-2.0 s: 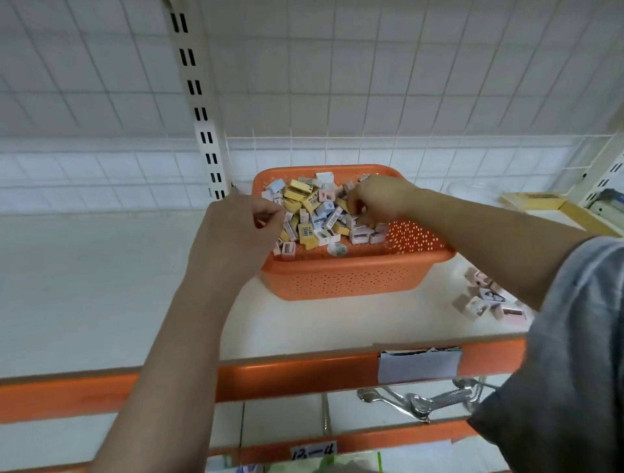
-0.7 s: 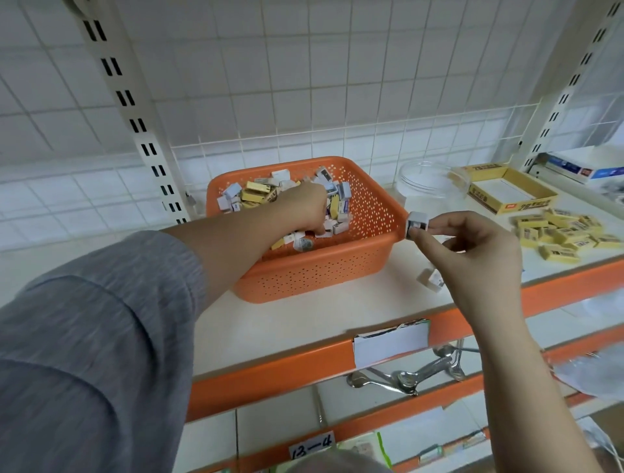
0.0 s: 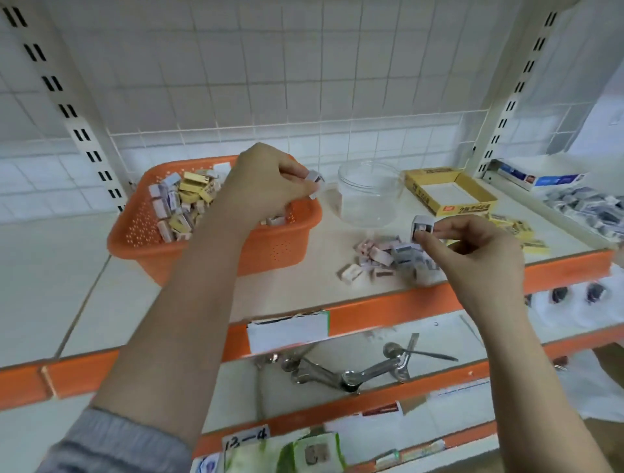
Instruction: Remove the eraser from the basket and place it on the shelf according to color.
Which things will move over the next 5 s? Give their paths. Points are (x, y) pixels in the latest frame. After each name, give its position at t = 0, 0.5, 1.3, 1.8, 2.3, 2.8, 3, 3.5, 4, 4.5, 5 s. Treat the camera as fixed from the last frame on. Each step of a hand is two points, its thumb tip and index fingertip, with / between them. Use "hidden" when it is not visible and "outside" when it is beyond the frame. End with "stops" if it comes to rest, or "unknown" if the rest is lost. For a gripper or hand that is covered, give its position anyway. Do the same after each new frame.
pale grey-blue sharpener: (422, 227) (398, 230) hidden hidden hidden hidden hidden hidden hidden hidden hidden
pale lilac sharpener: (314, 181) (356, 228) hidden hidden hidden hidden hidden hidden hidden hidden hidden
light blue sharpener: hidden hidden hidden (246, 178) (248, 169) (251, 160) (254, 174) (268, 189) (331, 199) (513, 241) (424, 239)
white and blue eraser: hidden hidden hidden hidden hidden hidden hidden hidden (242, 167) (409, 242) (444, 253)
left hand: (318, 183)/(310, 173) (363, 224)/(346, 217) (314, 199)/(322, 200) (176, 190)/(188, 200) (165, 193)/(173, 210) (189, 166)/(199, 168) (207, 170)/(216, 158) (215, 163)/(217, 155) (249, 138)/(262, 130) (412, 214)/(420, 207) (447, 230)/(448, 220)
right hand: (420, 228)/(430, 229) (398, 226)/(404, 234) (415, 209)/(409, 217) (263, 180)/(263, 174) (272, 182)/(261, 173) (246, 160)/(251, 161) (253, 179)/(254, 175) (267, 193)/(269, 185) (330, 199)/(340, 177) (504, 239)/(507, 225) (419, 236)/(440, 237)

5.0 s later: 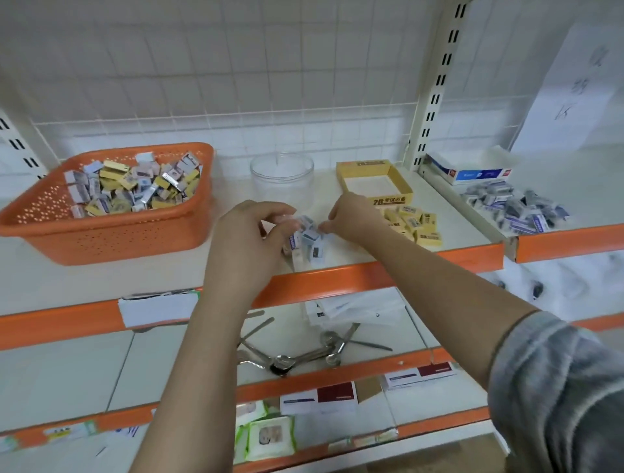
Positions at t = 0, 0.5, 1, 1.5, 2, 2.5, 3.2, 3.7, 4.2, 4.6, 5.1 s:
white and blue eraser: (292, 239) (412, 203) (526, 199) hidden hidden hidden hidden hidden hidden hidden hidden
yellow 2B eraser: hidden hidden hidden hidden hidden hidden hidden hidden (89, 161) (77, 176) (155, 168)
left hand: (293, 218)/(297, 208) (418, 191)/(413, 183) (521, 188)/(516, 186) (518, 195)/(518, 196) (367, 176)/(380, 182) (105, 173)/(122, 174) (22, 187)/(42, 185) (9, 188)/(31, 187) (67, 168)/(74, 158) (82, 181)/(90, 167) (101, 153)/(114, 144)
right hand: (319, 225)/(337, 226) (504, 242)/(494, 244) (568, 273)/(553, 276) (570, 274)/(556, 278) (434, 241)/(425, 242) (202, 204)/(201, 203) (128, 198)/(124, 190) (124, 198)/(106, 200) (89, 177)/(96, 166) (78, 194)/(74, 181) (155, 174)/(156, 168)

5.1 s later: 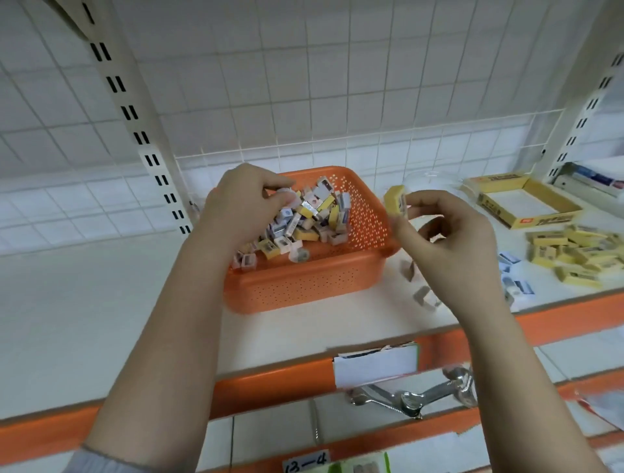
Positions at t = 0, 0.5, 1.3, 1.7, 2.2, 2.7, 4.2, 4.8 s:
yellow 2B eraser: (396, 203) (613, 223) (590, 235) hidden hidden hidden hidden hidden
pale pink-white sharpener: (290, 198) (481, 260) hidden hidden hidden hidden hidden hidden
yellow 2B eraser: hidden hidden hidden hidden hidden (297, 206) (362, 231) (513, 231)
pink sharpener: hidden hidden hidden hidden hidden hidden (286, 188) (385, 201)
left hand: (293, 187)/(297, 175) (489, 252)/(485, 250) (536, 254)/(541, 258) (476, 218)/(477, 215) (263, 225)/(275, 228) (234, 232)/(247, 233) (289, 196)/(283, 181) (382, 209)/(380, 199)
right hand: (391, 211)/(400, 203) (612, 234)/(618, 222) (590, 233)/(579, 224) (555, 214)/(536, 209) (339, 208)/(331, 205) (298, 217)/(310, 213) (371, 234)/(368, 236) (521, 235)/(531, 240)

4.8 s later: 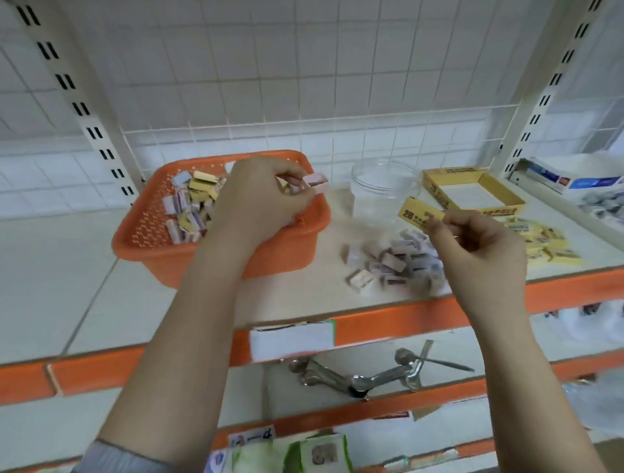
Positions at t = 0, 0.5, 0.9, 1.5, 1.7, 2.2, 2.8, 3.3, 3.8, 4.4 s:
yellow 2B eraser: (420, 215) (552, 239) (549, 221) hidden hidden hidden hidden hidden hidden hidden
pink sharpener: (315, 181) (395, 247) (402, 253) (398, 251) stops
white and blue eraser: hidden hidden hidden hidden hidden hidden hidden (277, 159) (292, 183) (417, 204)
white sharpener: (231, 164) (231, 164) (231, 164) (231, 164) (231, 164) (231, 164) (231, 164) (231, 164) (238, 161) (320, 162)
left hand: (305, 189)/(306, 179) (403, 250)/(391, 234) (413, 228)/(402, 220) (414, 216)/(415, 213) (364, 203)/(370, 200) (203, 189)/(217, 193) (174, 193)/(187, 194) (231, 157)/(230, 158) (237, 163)/(238, 162) (318, 162)/(320, 160)
right hand: (429, 219)/(432, 223) (559, 243)/(571, 248) (569, 217)/(556, 230) (509, 208)/(496, 207) (470, 196)/(460, 202) (304, 173)/(299, 176) (247, 177)/(260, 170) (285, 162)/(277, 153) (304, 186)/(288, 178) (423, 211)/(415, 195)

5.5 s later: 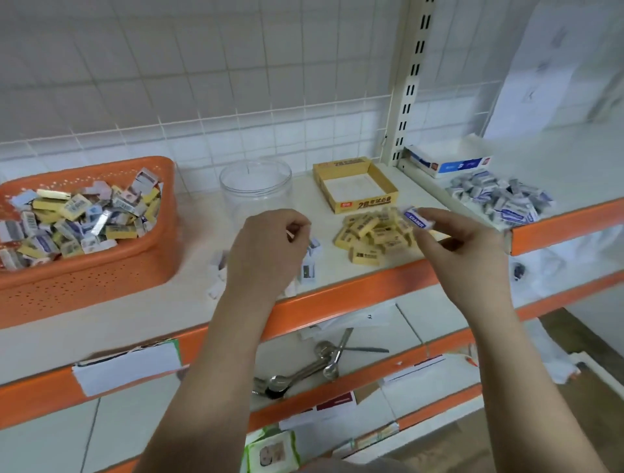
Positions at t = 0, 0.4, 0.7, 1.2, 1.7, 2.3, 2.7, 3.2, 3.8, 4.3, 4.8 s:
white and blue eraser: (418, 218) (555, 198) (531, 192) hidden hidden hidden hidden hidden hidden hidden hidden
off-white sharpener: hidden hidden hidden hidden hidden hidden hidden (107, 194) (123, 220) (278, 237) (273, 229)
white and blue eraser: hidden hidden hidden hidden hidden hidden hidden hidden (48, 162) (138, 226) (200, 262)
left hand: (302, 223)/(312, 225) (416, 218)/(420, 222) (429, 217)/(433, 219) (373, 186)/(380, 186) (123, 204)/(136, 206) outside outside/(4, 224) (93, 199)/(95, 180) (51, 163)/(57, 153) (136, 224)/(142, 215) (209, 259)/(203, 253)
right hand: (419, 226)/(415, 207) (559, 197)/(565, 193) (530, 190)/(536, 192) (465, 168)/(454, 173) (216, 171)/(209, 172) (127, 179)/(124, 162) (150, 174)/(144, 166) (108, 195)/(103, 187) (130, 219)/(125, 211) (283, 229)/(285, 226) (275, 218)/(285, 225)

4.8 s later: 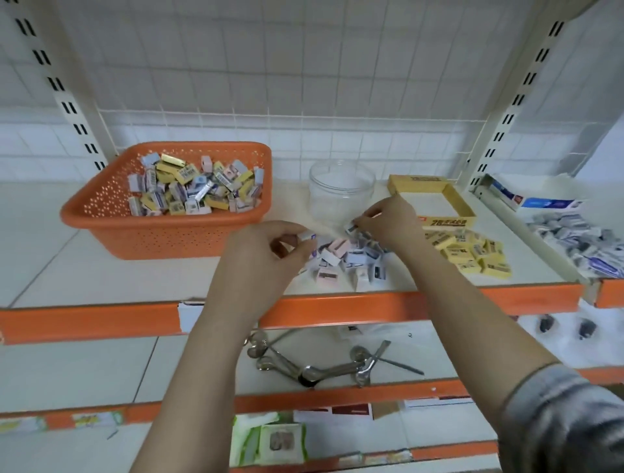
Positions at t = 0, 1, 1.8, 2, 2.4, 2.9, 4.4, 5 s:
white and blue eraser: (308, 240) (592, 229) hidden hidden hidden hidden hidden hidden
light blue sharpener: hidden hidden hidden hidden hidden hidden (250, 188) (318, 207)
left hand: (315, 239)/(314, 233) (604, 218)/(592, 220) (601, 204)/(600, 208) (573, 190)/(575, 197) (383, 171)/(389, 178) (192, 169)/(202, 175) (214, 193)/(198, 196) (221, 167)/(220, 161)
right hand: (357, 218)/(364, 226) outside outside (620, 294)/(608, 301) (440, 249)/(430, 254) (285, 189)/(279, 195) (247, 189)/(250, 183) (313, 203)/(324, 201)

